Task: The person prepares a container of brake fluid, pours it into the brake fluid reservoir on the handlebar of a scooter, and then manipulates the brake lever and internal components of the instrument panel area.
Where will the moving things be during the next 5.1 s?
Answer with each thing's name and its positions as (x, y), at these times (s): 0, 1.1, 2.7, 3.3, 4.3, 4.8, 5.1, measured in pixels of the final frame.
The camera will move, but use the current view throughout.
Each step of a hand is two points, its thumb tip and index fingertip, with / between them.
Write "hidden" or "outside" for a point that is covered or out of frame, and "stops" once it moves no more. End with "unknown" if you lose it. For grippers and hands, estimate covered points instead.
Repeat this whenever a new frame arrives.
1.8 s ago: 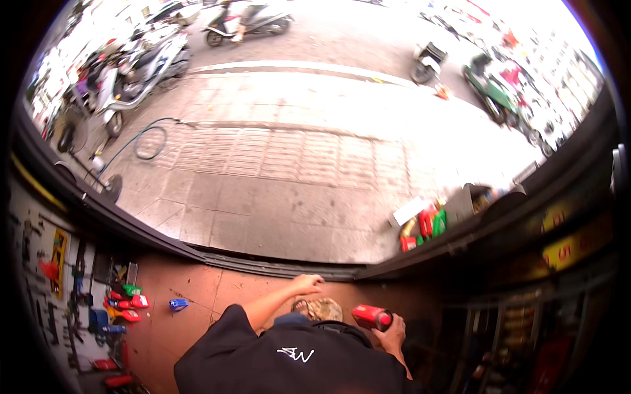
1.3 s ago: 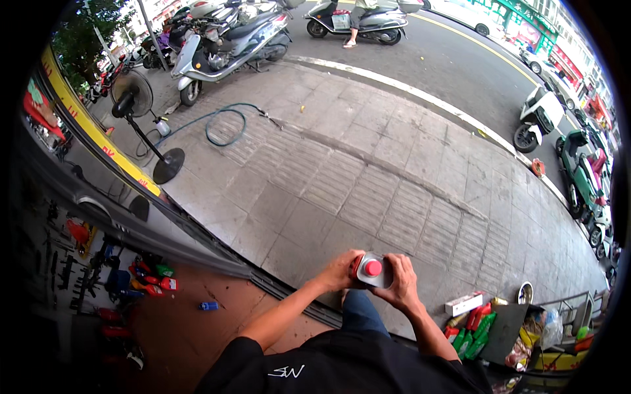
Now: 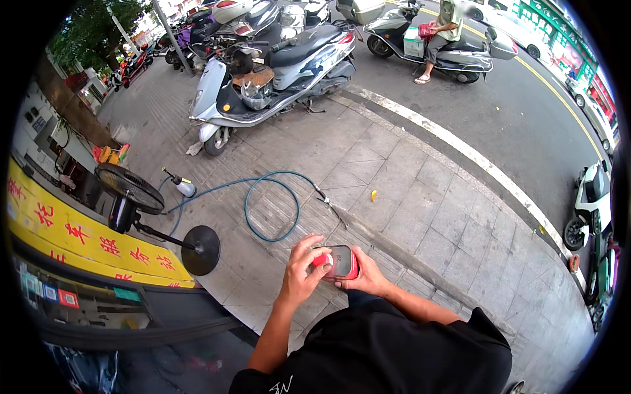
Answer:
red metal brake fluid can: (339, 264) (221, 96) (158, 87) (161, 80) (166, 71) (181, 66) (184, 66)
red screw cap: (320, 261) (209, 93) (149, 86) (155, 78) (163, 65) (175, 55) (182, 51)
left hand: (331, 269)/(326, 253) (213, 93)/(208, 90) (148, 89)/(147, 87) (154, 80)/(157, 76) (161, 68)/(165, 63) (171, 59)/(178, 54) (179, 53)/(184, 51)
right hand: (334, 286)/(340, 251) (221, 109)/(228, 97) (155, 99)/(160, 92) (159, 89)/(167, 80) (163, 79)/(173, 73) (175, 71)/(185, 63) (180, 69)/(187, 64)

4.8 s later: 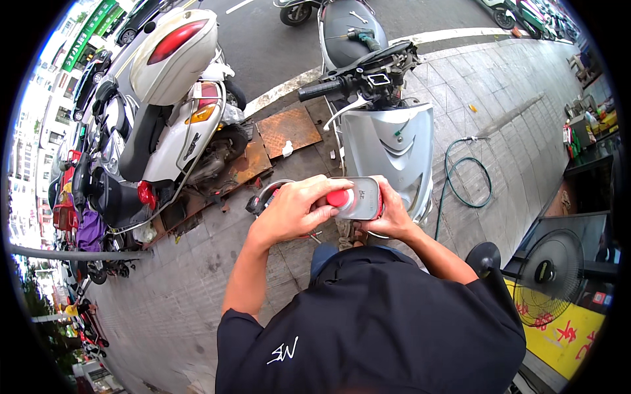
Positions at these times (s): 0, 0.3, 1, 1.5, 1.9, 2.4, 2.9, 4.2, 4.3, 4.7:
red metal brake fluid can: (362, 199) (384, 184) (402, 143) (405, 127) (408, 117) (408, 118) (410, 120) (408, 118) (408, 118) (404, 127)
red screw cap: (337, 197) (364, 158) (328, 91) (314, 84) (312, 81) (317, 83) (318, 84) hidden hidden (318, 85)
silver brake lever: (343, 110) (343, 110) (343, 110) (333, 107) (327, 107) stops
left hand: (343, 221)/(348, 182) (376, 169)/(359, 152) (338, 97)/(328, 85) (323, 88)/(314, 80) (320, 84)/(312, 76) (325, 86)/(316, 78) (325, 89)/(318, 78) unknown
right hand: (356, 224)/(363, 180) (369, 206)/(388, 169) (383, 150)/(416, 141) (394, 139)/(420, 124) (397, 130)/(420, 112) (392, 131)/(419, 116) (395, 136)/(424, 113) (390, 132)/(420, 114) (390, 132)/(420, 115) (385, 133)/(420, 122)

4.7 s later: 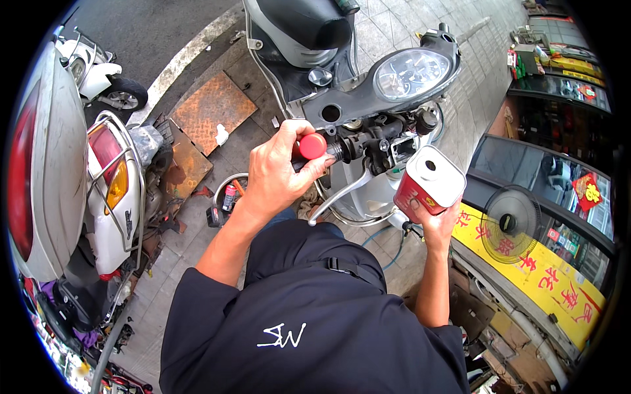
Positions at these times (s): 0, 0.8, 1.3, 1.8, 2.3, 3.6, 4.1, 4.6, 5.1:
red metal brake fluid can: (430, 186) (426, 193) (421, 192) (412, 194) (417, 194) (424, 197) (417, 192) (404, 188) (400, 248)
red screw cap: (313, 147) (312, 150) (311, 152) (310, 154) (311, 154) (316, 161) (312, 156) (307, 143) (394, 256)
left hand: (330, 159)/(309, 133) (326, 161)/(307, 135) (325, 160)/(308, 136) (326, 164)/(308, 140) (329, 165)/(307, 141) (334, 173)/(313, 147) (332, 168)/(309, 143) (323, 153)/(306, 130) (396, 269)/(398, 246)
right hand: (412, 201)/(445, 174) (407, 206)/(440, 185) (400, 208)/(433, 189) (393, 208)/(427, 192) (398, 209)/(431, 191) (406, 214)/(439, 195) (400, 209)/(434, 189) (387, 206)/(421, 184) (387, 261)/(416, 240)

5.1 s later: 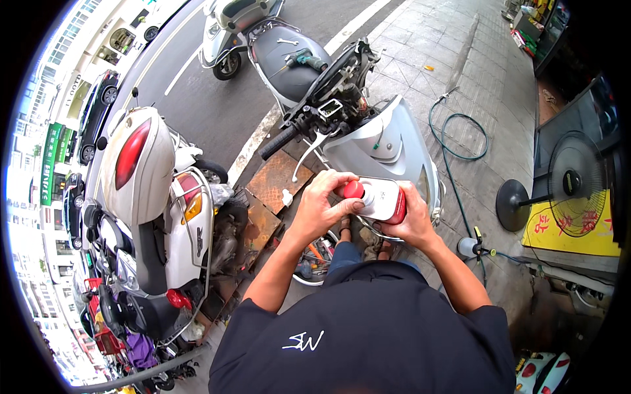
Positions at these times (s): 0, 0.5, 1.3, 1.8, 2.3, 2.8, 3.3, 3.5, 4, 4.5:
red metal brake fluid can: (381, 200) (359, 257) (266, 346) (280, 318) (269, 299) (230, 311) (187, 330) (186, 334) (216, 315) (236, 255)
red screw cap: (352, 190) (339, 232) (272, 293) (282, 289) (276, 290) (258, 300) (228, 318) (227, 324) (252, 312) (246, 282)
left hand: (362, 205)/(353, 180) (332, 259)/(344, 241) (269, 326)/(258, 309) (283, 311)/(274, 295) (279, 304)/(271, 289) (253, 311)/(242, 298) (220, 329)/(212, 317) (216, 336)/(209, 327) (246, 322)/(233, 303) (255, 261)/(244, 253)
right hand: (378, 223)/(392, 185) (366, 265)/(372, 229) (300, 324)/(288, 293) (316, 299)/(301, 269) (311, 295)/(294, 264) (286, 307)/(269, 277) (244, 328)/(230, 303) (240, 332)/(224, 309) (255, 315)/(239, 296) (423, 323)/(435, 318)

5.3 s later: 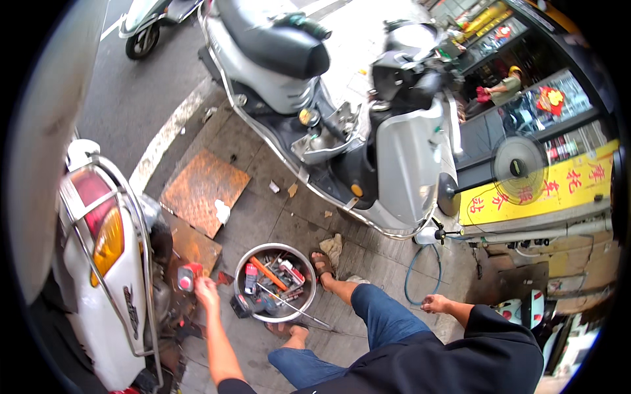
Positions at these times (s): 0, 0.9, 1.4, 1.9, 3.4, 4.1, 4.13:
silver brake lever: (432, 122) (432, 122) (425, 111) (430, 102) (411, 105) (386, 108) (384, 109)
scooter handlebar with instrument panel: (406, 59) (406, 59) (406, 59) (406, 59) (376, 65) (377, 56) (378, 56)
left hand: (212, 283)/(210, 281) (334, 234)/(348, 224) (202, 126)/(220, 121) (293, 32)/(296, 38) (391, 51)/(380, 56) (402, 53)/(391, 57) (402, 52)/(391, 57)
right hand: (420, 308)/(422, 306) (396, 206)/(388, 202) (408, 139)/(393, 146) (401, 139)/(395, 154) (338, 126)/(395, 154) (312, 116)/(359, 141) (311, 117)/(356, 141)

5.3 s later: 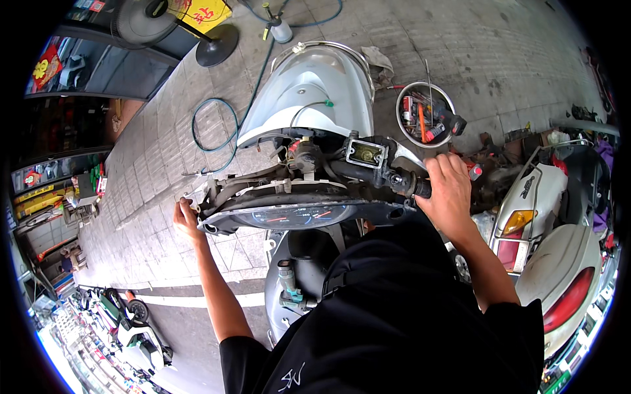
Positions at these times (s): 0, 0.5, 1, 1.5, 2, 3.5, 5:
silver brake lever: (413, 159) (413, 145) (412, 155) (413, 152) (413, 145) (412, 139) (412, 132)
left hand: (181, 197)/(191, 202) (182, 197)/(192, 201) (183, 200)/(193, 204) (184, 202)/(194, 205) (184, 201)/(194, 205) (186, 204)/(197, 208) (190, 208)/(200, 210)
right hand: (420, 200)/(426, 158) (417, 191)/(431, 139) (421, 190)/(427, 153) (422, 192)/(426, 148) (420, 188)/(429, 138) (419, 183)/(426, 129) (420, 180)/(425, 122)

